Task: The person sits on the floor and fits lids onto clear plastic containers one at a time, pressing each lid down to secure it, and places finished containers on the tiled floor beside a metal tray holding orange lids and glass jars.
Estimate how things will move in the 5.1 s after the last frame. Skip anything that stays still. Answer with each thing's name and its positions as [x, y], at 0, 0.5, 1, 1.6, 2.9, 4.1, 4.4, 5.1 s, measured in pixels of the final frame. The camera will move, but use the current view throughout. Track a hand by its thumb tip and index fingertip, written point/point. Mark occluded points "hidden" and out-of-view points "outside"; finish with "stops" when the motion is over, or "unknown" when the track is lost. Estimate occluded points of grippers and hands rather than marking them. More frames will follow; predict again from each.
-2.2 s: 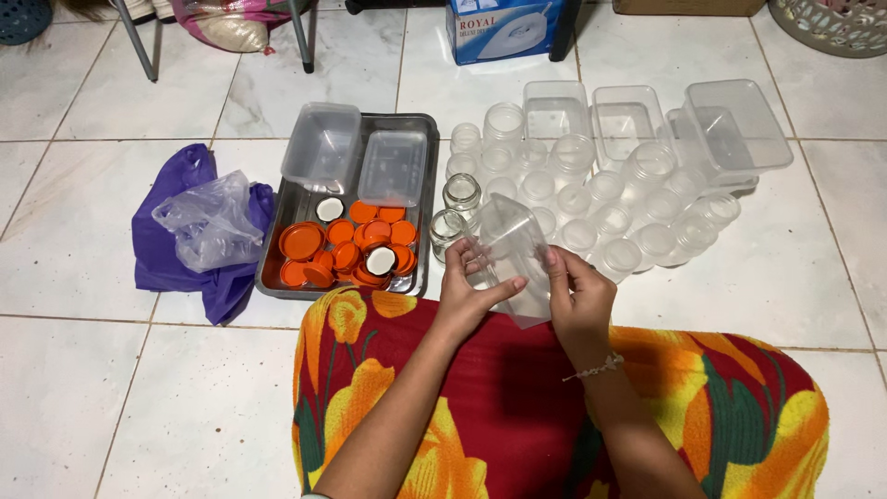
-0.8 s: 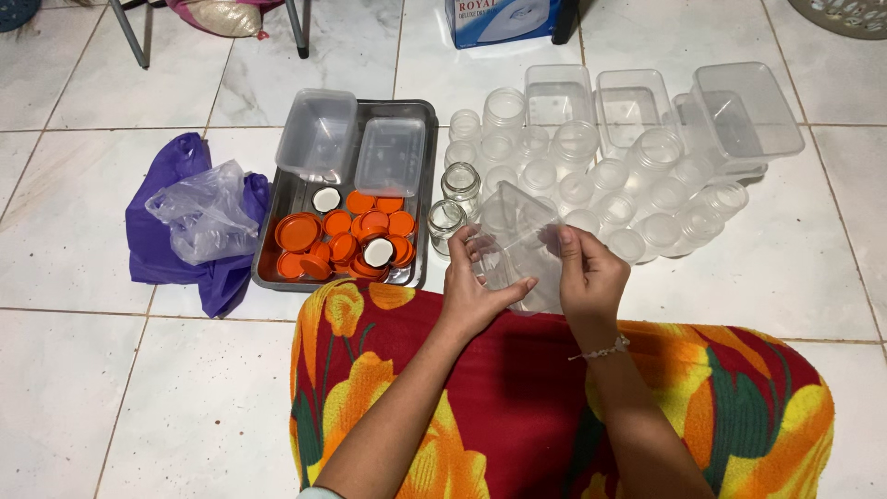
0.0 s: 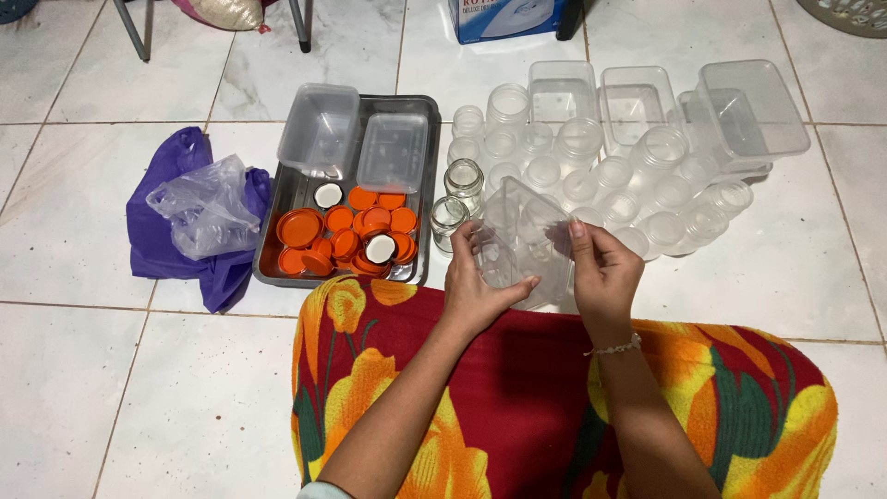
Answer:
clear rectangular plastic container: [518, 245] [520, 245] [533, 254] [478, 232] [470, 224] [484, 224] [485, 225] [498, 229]
clear rectangular plastic lid: [542, 237] [543, 238] [550, 247] [493, 221] [484, 213] [505, 219] [507, 220] [521, 225]
left hand: [536, 282]/[474, 223] [537, 288]/[477, 219] [555, 298]/[506, 211] [468, 230]/[466, 210] [489, 243]/[407, 198] [515, 261]/[428, 192] [517, 262]/[429, 193] [528, 269]/[439, 191]
right hand: [576, 227]/[565, 222] [573, 230]/[566, 223] [577, 248]/[571, 232] [536, 269]/[535, 247] [539, 255]/[534, 244] [544, 243]/[542, 234] [546, 241]/[542, 235] [556, 235]/[553, 230]

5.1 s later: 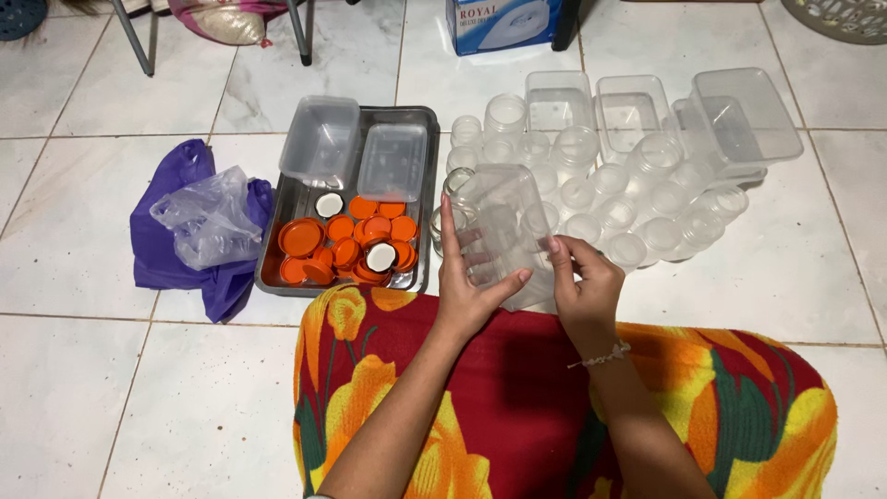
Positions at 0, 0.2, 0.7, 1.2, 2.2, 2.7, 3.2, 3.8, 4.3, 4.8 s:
clear rectangular plastic container: [498, 236] [498, 237] [502, 238] [509, 242] [524, 249] [530, 249] [534, 250] [528, 251] [519, 247] [497, 241]
clear rectangular plastic lid: [520, 231] [521, 232] [524, 235] [529, 239] [542, 247] [550, 247] [555, 246] [556, 248] [548, 245] [550, 227]
left hand: [527, 274]/[439, 198] [527, 275]/[439, 198] [531, 277]/[442, 199] [534, 282]/[452, 198] [543, 295]/[473, 200] [547, 298]/[483, 201] [544, 303]/[490, 204] [540, 293]/[508, 216] [535, 276]/[493, 204] [517, 262]/[472, 194]
right hand: [554, 241]/[551, 236] [550, 244]/[548, 240] [555, 244]/[552, 240] [554, 241]/[550, 237] [575, 220]/[564, 220] [586, 214]/[575, 213] [591, 215]/[583, 214] [599, 219]/[585, 218] [577, 231]/[557, 223] [581, 233]/[573, 223]

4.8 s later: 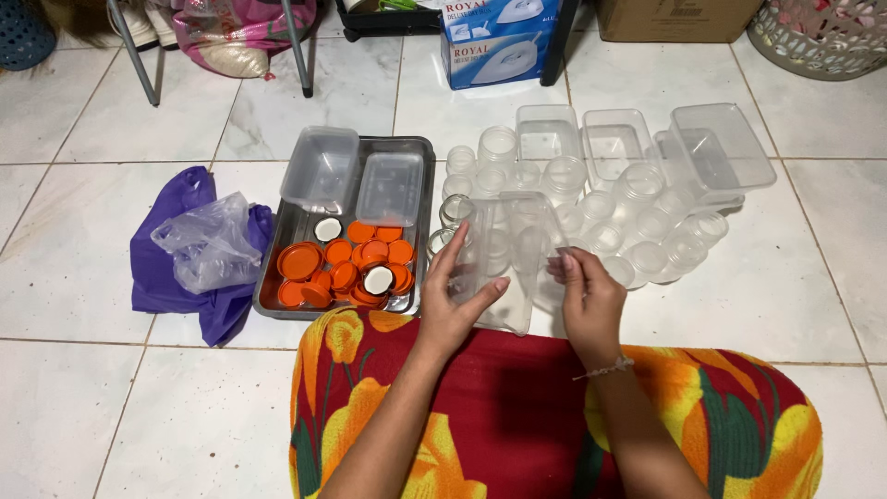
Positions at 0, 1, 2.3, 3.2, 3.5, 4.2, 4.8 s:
clear rectangular plastic container: [488, 266] [311, 178] [322, 168] stops
clear rectangular plastic lid: [538, 252] [454, 207] [439, 214] [390, 196] [387, 197] [387, 193] [382, 191]
left hand: [507, 286]/[464, 222] [260, 197]/[305, 201] [341, 211]/[331, 194] [369, 209]/[364, 214] [365, 215]/[344, 213] [375, 215]/[349, 208] [396, 220]/[381, 199]
right hand: [567, 258]/[559, 249] [487, 195]/[471, 203] [457, 200]/[443, 206] [419, 195]/[438, 168] [431, 198]/[444, 170] [443, 191]/[451, 171] [459, 195]/[461, 174]

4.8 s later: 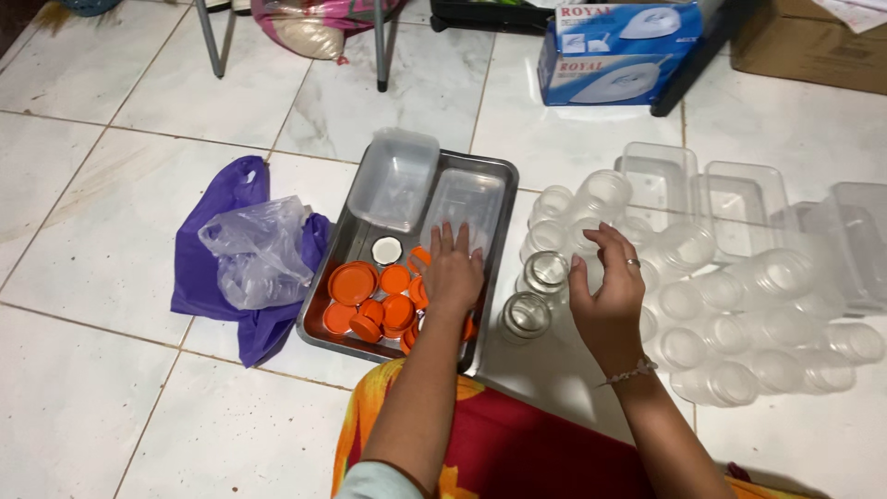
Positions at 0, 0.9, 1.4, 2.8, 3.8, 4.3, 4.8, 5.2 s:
clear rectangular plastic container: [862, 252] outside outside [601, 367] [586, 353] [433, 242] [387, 179] [395, 176]
clear plastic container with lid: [868, 241] outside outside [613, 364] [651, 362] [662, 317] [623, 279] [616, 285]
left hand: [478, 252]/[463, 223] [612, 240]/[619, 210] [679, 313]/[681, 285] [597, 399]/[567, 326] [555, 369]/[541, 311] [378, 254]/[429, 247] [330, 203]/[390, 208] [369, 213]/[343, 203]
right hand: [580, 259]/[588, 234] outside/[878, 324] outside [628, 433]/[639, 375] [663, 424]/[666, 370] [658, 384]/[691, 327] [610, 345]/[654, 295] [595, 345]/[642, 297]

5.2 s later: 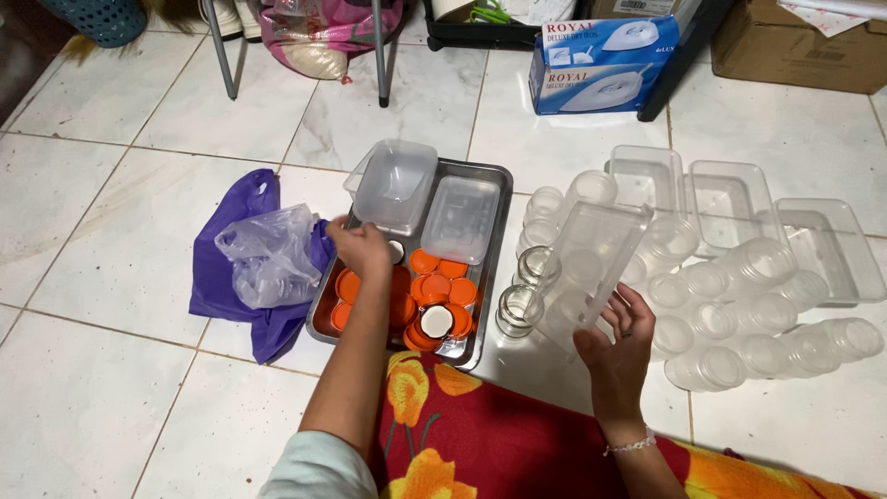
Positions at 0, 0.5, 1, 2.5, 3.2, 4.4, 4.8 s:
clear plastic container with lid: [593, 277] [587, 282] [591, 285] [593, 337] [588, 329] [590, 332] [578, 321]
left hand: [366, 223]/[341, 214] [392, 216]/[377, 201] [410, 226]/[392, 206] [581, 373]/[549, 316] [578, 369]/[552, 315] [589, 383]/[540, 307] [581, 374]/[534, 305]
right hand: [576, 333]/[619, 288] [581, 341]/[617, 295] [587, 339]/[624, 296] [624, 403]/[624, 365] [625, 398]/[620, 360] [630, 395]/[619, 369] [626, 388]/[617, 367]

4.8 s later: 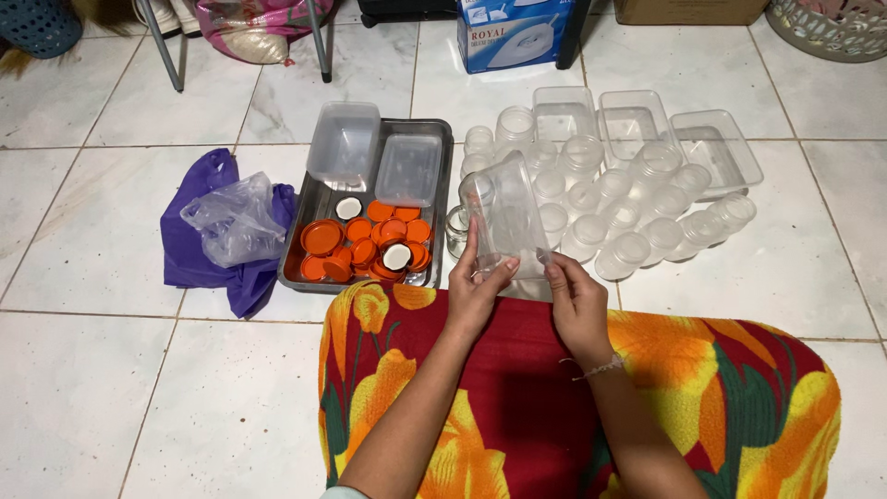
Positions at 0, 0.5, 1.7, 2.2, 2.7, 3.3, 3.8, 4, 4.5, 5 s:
clear plastic container with lid: [506, 222] [499, 221] [491, 219] [490, 219] [511, 228] [517, 231] [526, 230] [529, 231] [533, 235] [539, 239]
left hand: [513, 262]/[472, 218] [502, 257]/[467, 222] [487, 252]/[463, 227] [493, 258]/[453, 224] [521, 277]/[483, 240] [527, 281]/[484, 242] [533, 285]/[481, 242] [536, 287]/[483, 242] [539, 292]/[484, 241] [543, 296]/[488, 244]
right hand: [548, 267]/[543, 256] [537, 270]/[540, 256] [538, 268]/[539, 248] [537, 269]/[542, 247] [548, 259]/[550, 246] [558, 256]/[553, 246] [566, 254]/[567, 244] [570, 253]/[570, 244] [576, 249]/[575, 241] [585, 246]/[578, 240]

